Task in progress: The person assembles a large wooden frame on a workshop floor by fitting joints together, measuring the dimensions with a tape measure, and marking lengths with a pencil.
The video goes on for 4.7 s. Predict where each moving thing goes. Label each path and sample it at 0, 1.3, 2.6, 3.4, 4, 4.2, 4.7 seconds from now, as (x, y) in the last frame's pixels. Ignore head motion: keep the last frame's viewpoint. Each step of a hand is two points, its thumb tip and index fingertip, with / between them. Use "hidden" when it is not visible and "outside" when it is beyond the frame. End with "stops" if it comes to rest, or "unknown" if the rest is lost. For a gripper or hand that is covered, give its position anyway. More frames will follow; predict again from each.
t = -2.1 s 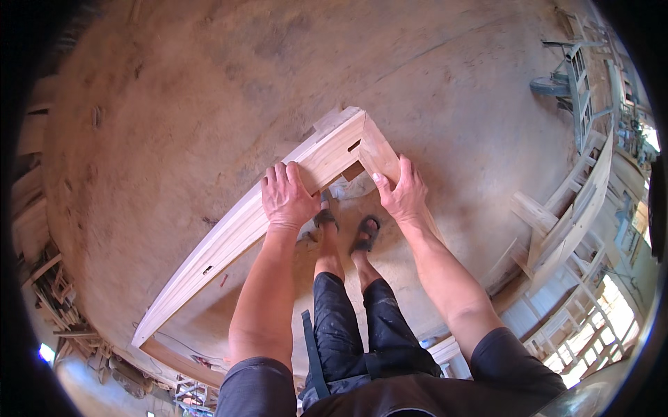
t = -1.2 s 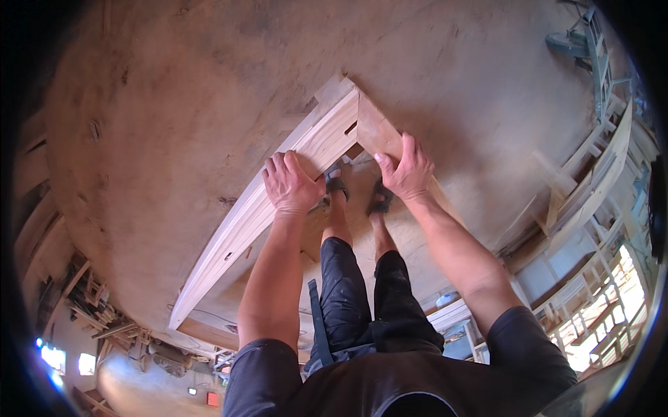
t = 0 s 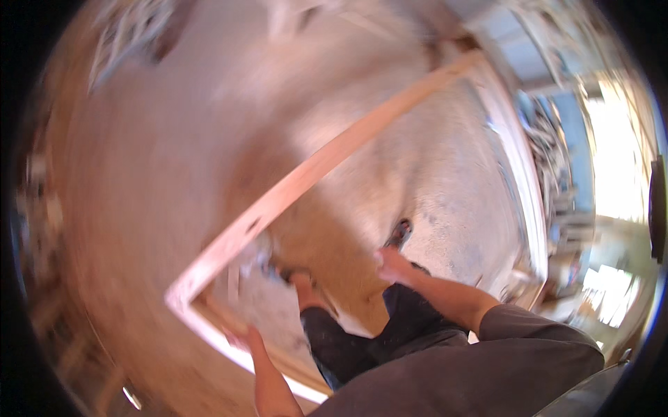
large rectangular wooden frame: (318, 167) (318, 167) (470, 70) (469, 66) stops
left hand: (250, 318)/(226, 316) (454, 80)/(444, 60) (456, 62)/(450, 65) stops
right hand: (380, 268)/(378, 257) (500, 128)/(508, 116) stops

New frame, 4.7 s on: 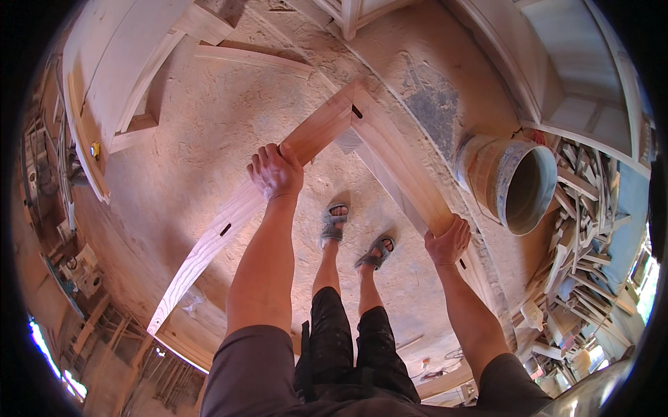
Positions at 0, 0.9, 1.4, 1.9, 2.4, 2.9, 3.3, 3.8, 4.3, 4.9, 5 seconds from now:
large rectangular wooden frame: (351, 107) (349, 110) (348, 111) (347, 111) (350, 109) (351, 107) (352, 108) (360, 112) (500, 340) stops
left hand: (284, 144)/(278, 151) (282, 147)/(277, 154) (281, 149)/(277, 155) (282, 149)/(276, 156) (283, 146)/(277, 153) (283, 144)/(278, 151) (283, 142)/(277, 148) (305, 157)/(293, 127) (283, 172)/(285, 129) (276, 275)/(276, 249) (285, 286)/(285, 260)
right hand: (434, 229)/(453, 215) (432, 232)/(452, 216) (432, 232)/(451, 216) (432, 232)/(452, 216) (434, 230)/(453, 215) (434, 229)/(454, 214) (435, 227)/(453, 213) (435, 226)/(453, 212) (410, 274)/(433, 256) (374, 354)/(380, 345) (372, 356)/(377, 350)

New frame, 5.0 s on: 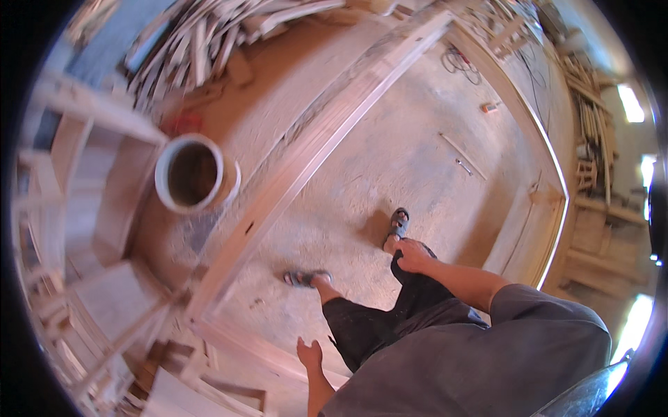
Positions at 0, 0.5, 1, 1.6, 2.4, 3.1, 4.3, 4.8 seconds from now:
large rectangular wooden frame: (308, 156) (308, 156) (308, 156) (308, 156) (446, 23) stops
left hand: (314, 341)/(299, 337) (357, 266)/(336, 256) (371, 170)/(357, 166) (418, 43)/(405, 32) (433, 33)/(424, 23) stops
right hand: (402, 257)/(397, 249) (478, 225)/(475, 218) (490, 202)/(484, 200) (485, 75)/(487, 67) (476, 52)/(475, 44) stops

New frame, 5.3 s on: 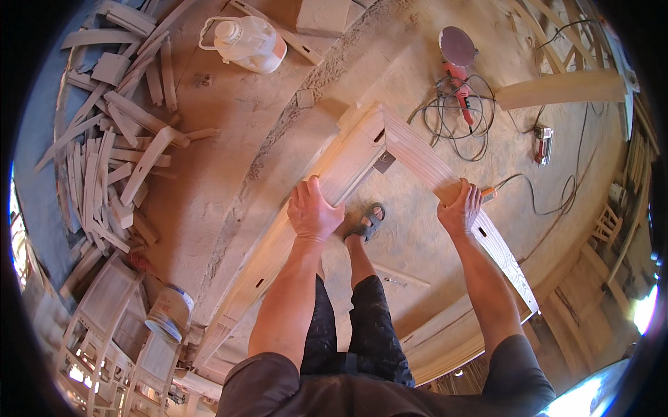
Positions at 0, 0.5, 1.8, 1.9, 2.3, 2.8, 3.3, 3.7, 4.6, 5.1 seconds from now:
large rectangular wooden frame: (378, 127) (374, 128) (367, 110) (368, 110) (364, 111) (360, 117) (359, 124) (357, 132) (360, 137) (365, 136)
left hand: (339, 200)/(315, 178) (333, 199)/(311, 179) (329, 189)/(302, 173) (329, 189)/(301, 172) (329, 190)/(298, 171) (329, 192)/(301, 172) (330, 193)/(301, 172) (330, 196)/(301, 174) (330, 199)/(304, 177) (336, 202)/(309, 178)

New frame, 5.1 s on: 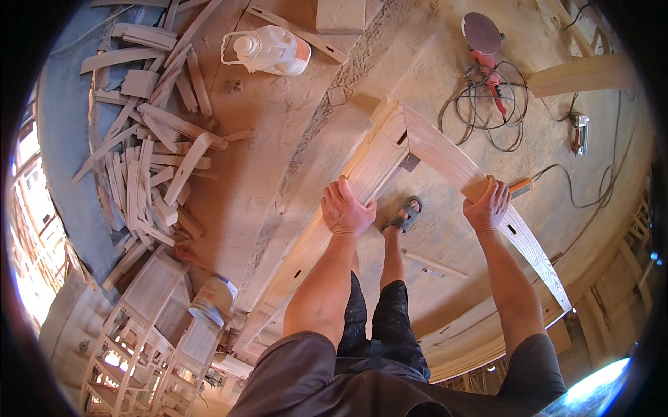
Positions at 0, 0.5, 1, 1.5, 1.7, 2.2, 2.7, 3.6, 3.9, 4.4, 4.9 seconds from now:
large rectangular wooden frame: (399, 130) (400, 125) (402, 101) (402, 101) (402, 101) (402, 101) (402, 101) (402, 101) (402, 101) (402, 101) (562, 298)
left hand: (369, 199)/(343, 176) (368, 195)/(341, 175) (363, 188)/(335, 166) (322, 234)/(304, 204) (311, 252)/(299, 226) (383, 312)/(390, 288) (395, 302)/(401, 277) (531, 292)/(538, 275) (539, 299)/(547, 285) (557, 297)/(569, 288) (556, 294)/(566, 288)
right hand: (476, 195)/(490, 175) (475, 194)/(490, 174) (458, 223)/(479, 200) (385, 330)/(392, 319) (382, 329)/(389, 319) (375, 348)/(380, 341) (377, 356)/(379, 350) (437, 344)/(436, 339) (479, 345)/(478, 342) (531, 333)/(535, 334) (534, 321)/(541, 321)

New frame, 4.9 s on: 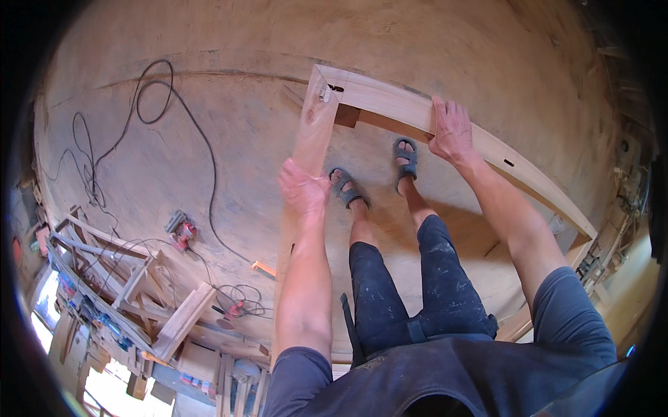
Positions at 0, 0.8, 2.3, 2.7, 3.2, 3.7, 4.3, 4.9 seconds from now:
large rectangular wooden frame: (334, 88) (332, 87) (339, 99) (338, 100) (334, 101) (335, 99) (330, 87) (328, 88)
right hand: (437, 132)/(438, 99) (438, 130)/(438, 102) (406, 123)/(409, 92) (404, 123)/(409, 93) (411, 119)/(408, 91) (408, 118)/(409, 90) (404, 112)/(407, 86) (409, 108)/(405, 90)

